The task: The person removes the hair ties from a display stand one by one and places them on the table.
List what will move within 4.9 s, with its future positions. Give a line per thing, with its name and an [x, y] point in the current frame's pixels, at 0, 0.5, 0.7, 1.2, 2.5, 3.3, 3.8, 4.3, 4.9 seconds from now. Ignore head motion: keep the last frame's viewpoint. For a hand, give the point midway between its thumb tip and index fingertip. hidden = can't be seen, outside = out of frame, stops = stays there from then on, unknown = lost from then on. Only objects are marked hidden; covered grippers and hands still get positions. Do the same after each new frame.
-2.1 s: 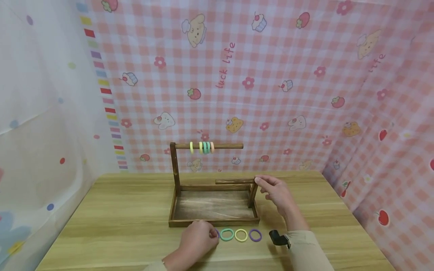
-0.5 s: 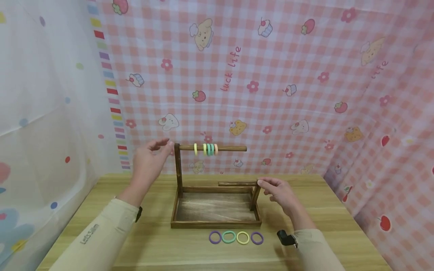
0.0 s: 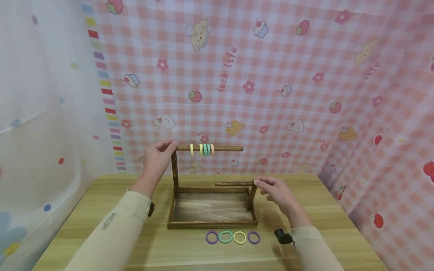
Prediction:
peach hair tie: [212, 149] [212, 149] [212, 149] [212, 149] [212, 149] [213, 151] [221, 149] [232, 150] [246, 152]
right hand: [251, 178] [252, 178] [252, 178] [242, 167] [209, 154] [209, 155] [217, 153] [228, 154] [241, 156]

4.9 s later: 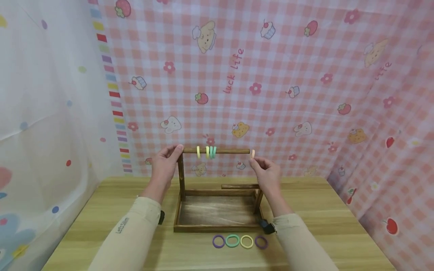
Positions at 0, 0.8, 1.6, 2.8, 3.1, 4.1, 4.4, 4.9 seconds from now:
peach hair tie: [253, 154] [239, 166] [202, 199] [167, 240] [162, 238] stops
right hand: [248, 158] [238, 171] [205, 202] [171, 239] [166, 237] [175, 230] [183, 217] [211, 172]

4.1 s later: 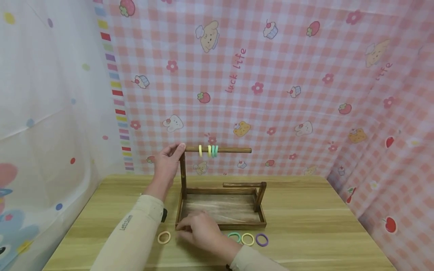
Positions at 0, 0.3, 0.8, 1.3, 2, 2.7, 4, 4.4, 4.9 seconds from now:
green hair tie: [216, 151] [216, 151] [216, 151] [216, 151] [216, 151] [216, 151] [225, 151] [239, 152] [250, 153]
right hand: [177, 227] [186, 215] [213, 171] [217, 160] [214, 155] [211, 156] [220, 156] [234, 156] [246, 158]

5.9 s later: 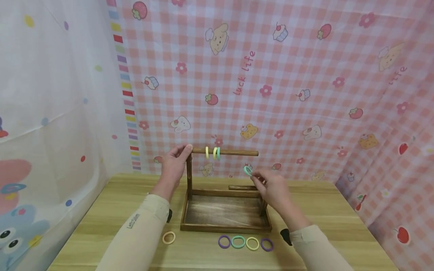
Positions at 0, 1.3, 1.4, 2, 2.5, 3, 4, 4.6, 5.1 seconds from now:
green hair tie: [248, 171] [196, 224] [194, 227] [180, 234] stops
right hand: [249, 175] [199, 226] [197, 228] [183, 235] [182, 236] [184, 235] [218, 172] [219, 159] [216, 157]

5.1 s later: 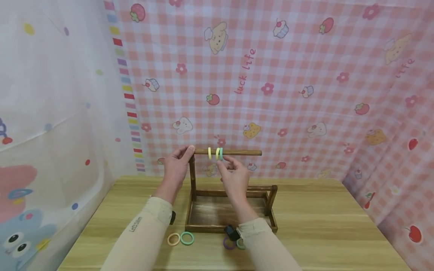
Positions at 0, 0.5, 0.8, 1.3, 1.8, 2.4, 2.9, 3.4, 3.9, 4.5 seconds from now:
green hair tie: [221, 154] [221, 153] [223, 153] [235, 152] [263, 152] [261, 158] [239, 167] [215, 187] [199, 214] [199, 234]
right hand: [219, 157] [218, 157] [218, 157] [231, 155] [255, 156] [255, 163] [234, 173] [214, 192] [201, 217] [202, 236]

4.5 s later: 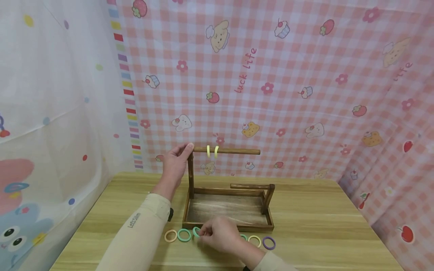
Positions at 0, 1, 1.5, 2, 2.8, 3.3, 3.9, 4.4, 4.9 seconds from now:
yellow hair tie: [216, 151] [216, 151] [216, 151] [216, 151] [216, 151] [216, 151] [218, 152] [221, 152] [230, 152]
right hand: [199, 233] [195, 236] [218, 204] [233, 179] [214, 157] [214, 155] [215, 155] [218, 156] [227, 156]

